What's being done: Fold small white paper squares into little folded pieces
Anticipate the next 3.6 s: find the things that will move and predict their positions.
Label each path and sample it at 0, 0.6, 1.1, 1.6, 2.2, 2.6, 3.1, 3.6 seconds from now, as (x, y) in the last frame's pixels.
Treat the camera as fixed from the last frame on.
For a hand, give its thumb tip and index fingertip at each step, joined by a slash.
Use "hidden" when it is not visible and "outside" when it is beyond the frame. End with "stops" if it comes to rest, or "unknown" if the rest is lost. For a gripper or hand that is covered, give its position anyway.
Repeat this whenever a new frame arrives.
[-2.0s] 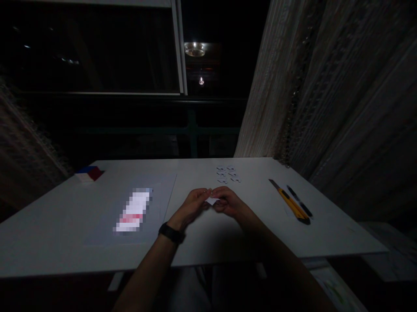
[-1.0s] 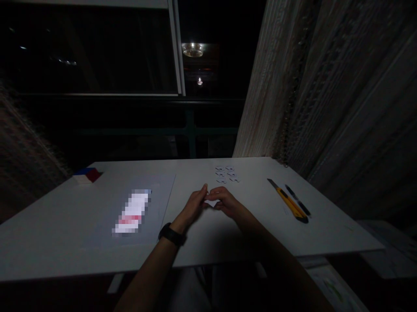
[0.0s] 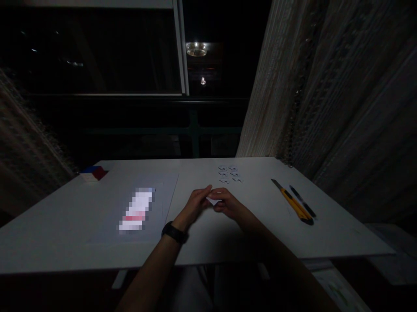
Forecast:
left hand: (212, 188)/(212, 197) (212, 188)/(209, 200) (212, 188)/(214, 196) (213, 188)/(211, 199) (204, 184)/(206, 197) (202, 191)/(204, 193) (213, 196)/(208, 201) (214, 199)/(209, 203)
right hand: (210, 198)/(212, 199) (210, 197)/(210, 200) (213, 190)/(212, 198) (211, 194)/(214, 197) (211, 190)/(212, 194) (220, 196)/(212, 191) (219, 191)/(221, 194) (220, 196)/(222, 197)

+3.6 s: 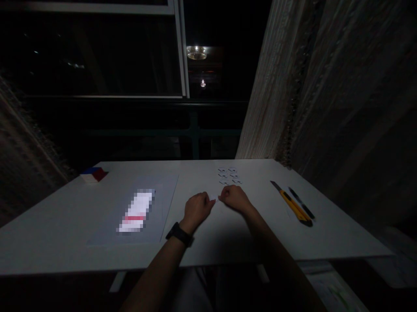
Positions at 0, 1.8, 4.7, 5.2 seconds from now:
black pen: (302, 203) (295, 168) (224, 180) (227, 177)
left hand: (214, 201)/(208, 204) (228, 217)/(228, 209) (227, 219)/(232, 212) (227, 220)/(233, 211)
right hand: (220, 198)/(222, 198) (290, 169)/(283, 159) (217, 188)/(220, 193) (220, 186)/(223, 191)

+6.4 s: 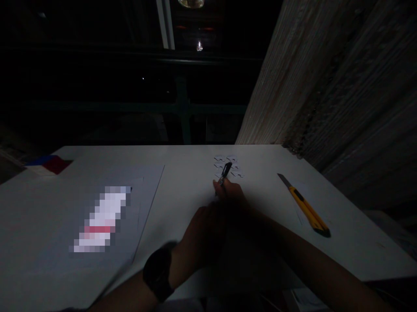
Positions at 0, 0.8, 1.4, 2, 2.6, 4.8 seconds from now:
small folded white paper piece: hidden hidden hidden hidden (215, 207) (206, 158)
black pen: (223, 179) (224, 178) (237, 173) (278, 185) (316, 197) (314, 200)
right hand: (214, 184)/(218, 189) (215, 183)/(218, 189) (224, 175)/(224, 180) unknown

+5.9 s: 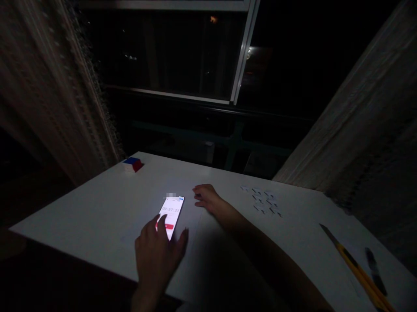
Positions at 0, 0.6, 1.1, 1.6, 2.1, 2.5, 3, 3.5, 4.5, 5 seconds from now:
large white paper sheet: (184, 221) (182, 223) (183, 222) (196, 219) (255, 245) (265, 243) (277, 244) (278, 242) (247, 229) (249, 242)
left hand: (184, 230)/(169, 216) (175, 220)/(168, 207) (173, 220)/(163, 208) (172, 221)/(162, 211) (231, 197)/(225, 201) (238, 201)/(233, 201) (242, 216)/(237, 216) (244, 223)/(241, 222) (241, 210)/(232, 203) (246, 217)/(244, 213)
right hand: (192, 191)/(193, 189) (188, 198)/(188, 198) (187, 203)/(188, 203) (215, 196)/(217, 200) (272, 213)/(272, 217) (278, 235)/(267, 223) (288, 235)/(273, 224) (291, 246)/(273, 218) (259, 239)/(252, 221) (251, 214)/(256, 199)

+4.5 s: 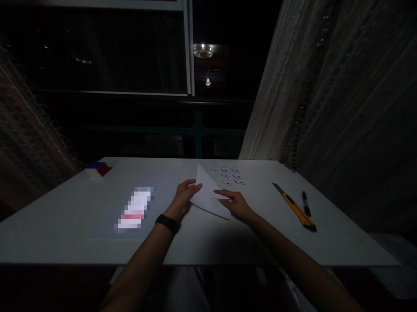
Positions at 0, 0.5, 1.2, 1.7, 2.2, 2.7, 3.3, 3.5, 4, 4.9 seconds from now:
large white paper sheet: (207, 196) (210, 206) (212, 207) (212, 205) (212, 200) (213, 200) (213, 198) (215, 200) (214, 202) (206, 207)
left hand: (203, 184)/(198, 182) (208, 189)/(209, 188) (212, 191)/(211, 183) (210, 188)/(208, 182) (209, 187)/(205, 179) (207, 186)/(206, 180) (205, 185)/(205, 181) (206, 186)/(207, 182) (210, 186)/(207, 180) (206, 186)/(208, 178)
right hand: (219, 202)/(214, 191) (211, 185)/(219, 174) (219, 181)/(220, 179) (219, 180)/(219, 177) (213, 186)/(216, 179) (213, 186)/(216, 180) (211, 191)/(214, 182) (212, 191)/(215, 181) (214, 205)/(211, 187) (206, 194)/(206, 191)

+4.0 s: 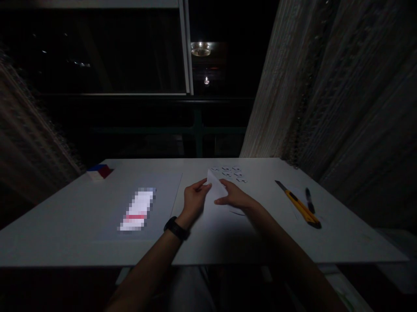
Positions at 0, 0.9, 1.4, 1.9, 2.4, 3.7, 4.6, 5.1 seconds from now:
large white paper sheet: (216, 201) (208, 207) (209, 215) (209, 215) (210, 212) (208, 198) stops
left hand: (212, 185)/(208, 179) (208, 185)/(210, 177) (215, 189)/(217, 184) (216, 190)/(217, 184) (216, 188)/(214, 183) (204, 181)/(203, 175) stops
right hand: (216, 204)/(213, 186) (208, 194)/(208, 190) (218, 183)/(217, 183) (218, 182)/(221, 185) (220, 179)/(220, 182) (203, 164)/(208, 165) stops

